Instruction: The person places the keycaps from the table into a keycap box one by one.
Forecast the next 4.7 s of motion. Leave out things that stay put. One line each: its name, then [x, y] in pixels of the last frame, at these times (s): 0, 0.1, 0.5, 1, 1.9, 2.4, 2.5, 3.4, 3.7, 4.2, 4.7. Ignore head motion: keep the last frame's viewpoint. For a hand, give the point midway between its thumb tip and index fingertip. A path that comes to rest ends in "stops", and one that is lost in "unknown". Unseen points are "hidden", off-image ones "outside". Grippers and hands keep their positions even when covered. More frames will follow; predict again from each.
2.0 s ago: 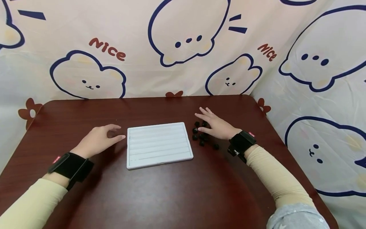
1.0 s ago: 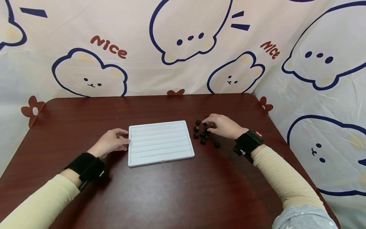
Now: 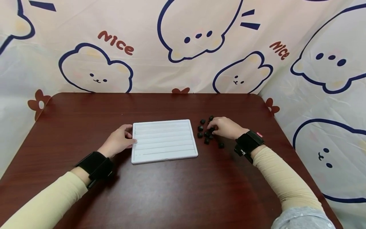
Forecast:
black keycap: [211, 130] [211, 130] [210, 129] [210, 129] [204, 125] [198, 123] [196, 123] [185, 124] [182, 123] [177, 123] [170, 124]
right hand: [216, 131] [216, 131] [215, 132] [215, 131] [209, 126] [202, 125] [200, 125] [191, 126] [187, 125] [182, 125] [176, 127]

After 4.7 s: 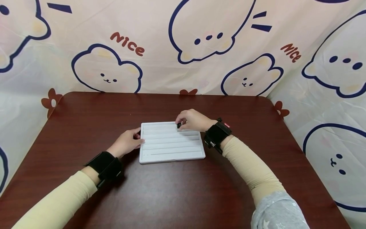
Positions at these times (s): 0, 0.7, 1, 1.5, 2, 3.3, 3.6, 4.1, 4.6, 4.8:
black keycap: [178, 125] [171, 125] [168, 125] [160, 125] [154, 126] [145, 126] stops
right hand: [184, 128] [176, 127] [173, 128] [165, 128] [159, 127] [150, 128] stops

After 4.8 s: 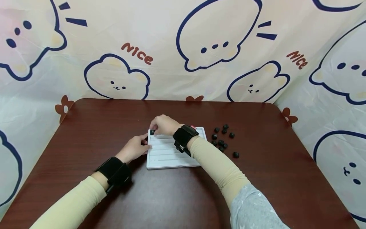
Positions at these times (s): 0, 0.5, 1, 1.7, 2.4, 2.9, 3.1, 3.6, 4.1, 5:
black keycap: [214, 136] [214, 136] [214, 136] [214, 136] [214, 136] [214, 136] [215, 135] [215, 136] [214, 135] [209, 131]
right hand: [158, 133] [165, 131] [181, 133] [209, 133] [220, 137] [220, 137] [220, 137] [220, 138] [219, 138] [213, 133]

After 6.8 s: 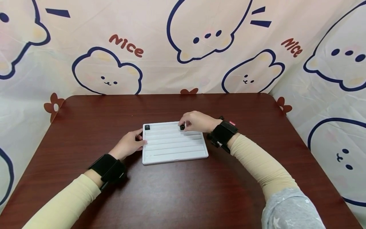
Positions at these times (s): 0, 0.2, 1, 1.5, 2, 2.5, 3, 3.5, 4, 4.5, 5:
black keycap: [182, 127] [180, 127] [170, 124] [164, 123] [160, 123] [156, 124] [153, 125] stops
right hand: [187, 129] [184, 129] [175, 126] [170, 125] [165, 125] [161, 126] stops

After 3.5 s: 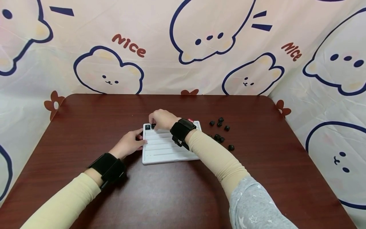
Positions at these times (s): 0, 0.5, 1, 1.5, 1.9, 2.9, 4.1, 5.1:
right hand: [159, 128] [160, 128] [159, 127] [159, 127] [160, 127] [172, 128] [216, 133] [214, 138]

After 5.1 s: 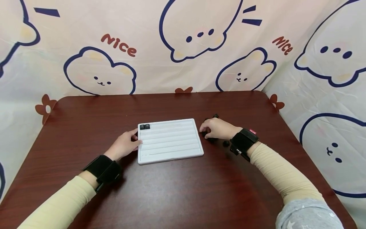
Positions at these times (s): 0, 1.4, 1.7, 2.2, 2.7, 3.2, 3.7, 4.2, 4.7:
black keycap: [204, 134] [203, 127] [201, 124] [195, 120] [190, 119] [183, 121] [180, 121] [174, 121] [170, 120]
right hand: [209, 135] [207, 129] [205, 126] [200, 123] [194, 122] [187, 123] [184, 123] [179, 124] [174, 123]

